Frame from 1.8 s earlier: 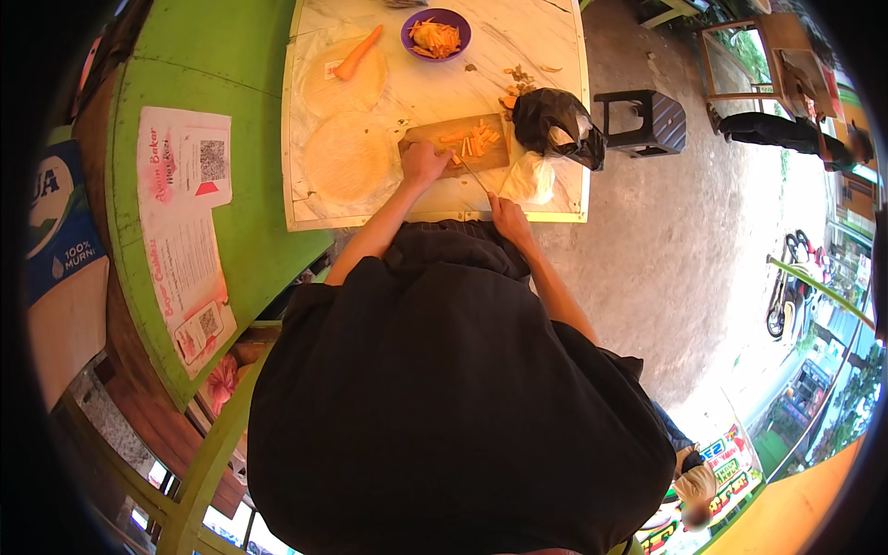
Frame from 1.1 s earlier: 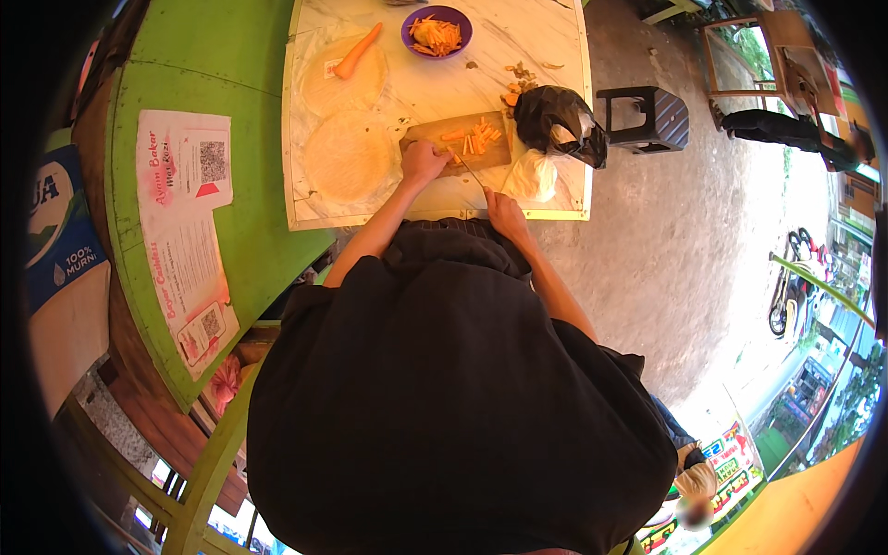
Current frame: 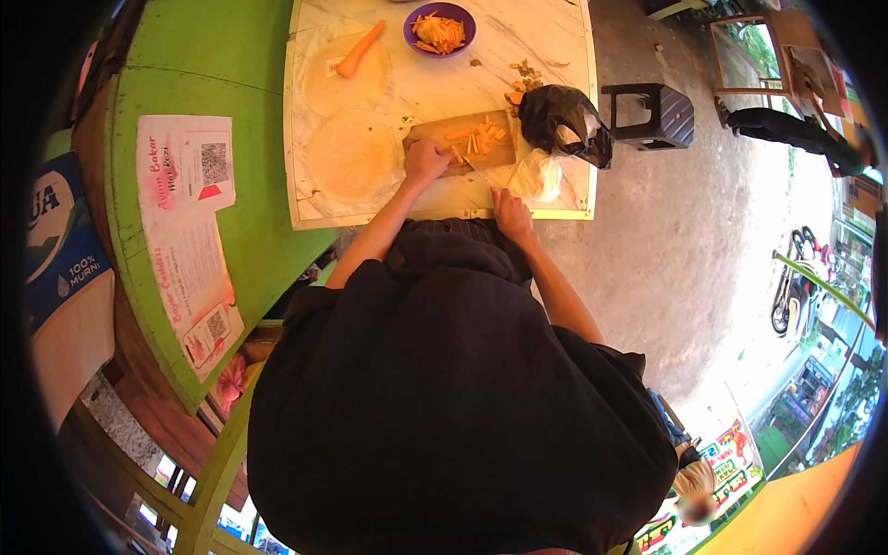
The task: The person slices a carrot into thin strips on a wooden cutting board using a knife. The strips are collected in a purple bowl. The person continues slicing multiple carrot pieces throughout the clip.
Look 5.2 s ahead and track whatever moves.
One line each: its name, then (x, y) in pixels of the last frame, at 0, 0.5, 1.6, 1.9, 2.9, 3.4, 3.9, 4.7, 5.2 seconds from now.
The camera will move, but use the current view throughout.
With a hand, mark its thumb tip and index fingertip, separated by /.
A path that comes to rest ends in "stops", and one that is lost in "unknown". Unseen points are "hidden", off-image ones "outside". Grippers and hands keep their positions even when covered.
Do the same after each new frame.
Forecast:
kitchen knife: (479, 173) (478, 179) (492, 165) (492, 160) (473, 175) (469, 177) (468, 176) stops
small carrot piece: (454, 154) (451, 151) (452, 133) (451, 133) (449, 148) stops
left hand: (455, 153)/(442, 165) (449, 149)/(443, 161) (451, 137)/(450, 128) (450, 140)/(448, 134) (448, 147)/(444, 145) stops
right hand: (492, 195)/(502, 200) (487, 189)/(492, 202) (501, 171)/(502, 197) (502, 173)/(507, 194) (477, 178)/(481, 200) (474, 181)/(479, 199) (474, 181)/(481, 197) (474, 183)/(482, 182) (475, 186)/(484, 186)

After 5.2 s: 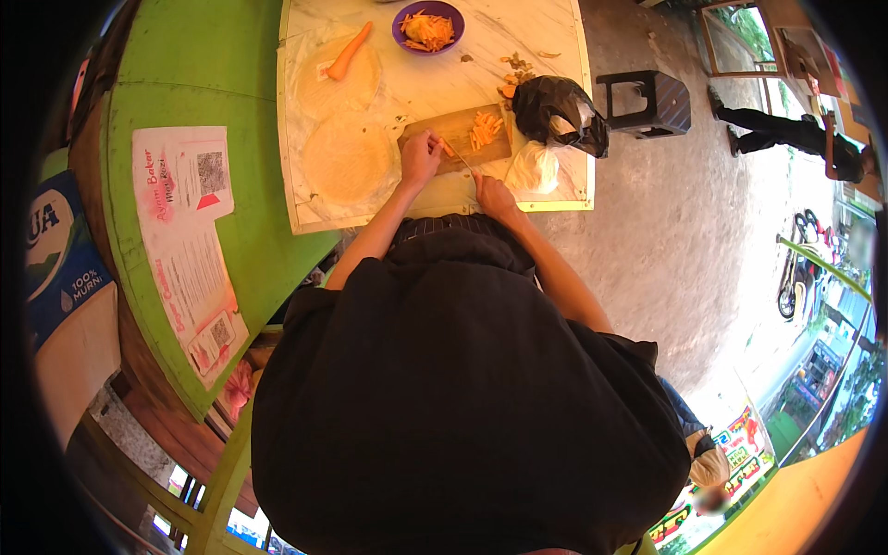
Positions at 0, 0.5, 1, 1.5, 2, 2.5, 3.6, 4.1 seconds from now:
kitchen knife: (466, 166) (473, 174) (468, 167) (462, 156) (480, 159) (483, 161) (470, 158) (459, 162)
left hand: (442, 143)/(437, 144) (441, 143)/(436, 143) (442, 143)/(436, 143) (442, 142)/(437, 143) (439, 144)/(437, 139) (449, 149)/(462, 129) (441, 141)/(437, 141) (440, 142)/(435, 141)
right hand: (472, 182)/(481, 181) (480, 193)/(489, 195) (479, 185)/(478, 176) (468, 170)/(480, 180) (487, 170)/(491, 196) (492, 174)/(500, 199) (480, 177)/(474, 153) (477, 185)/(467, 158)

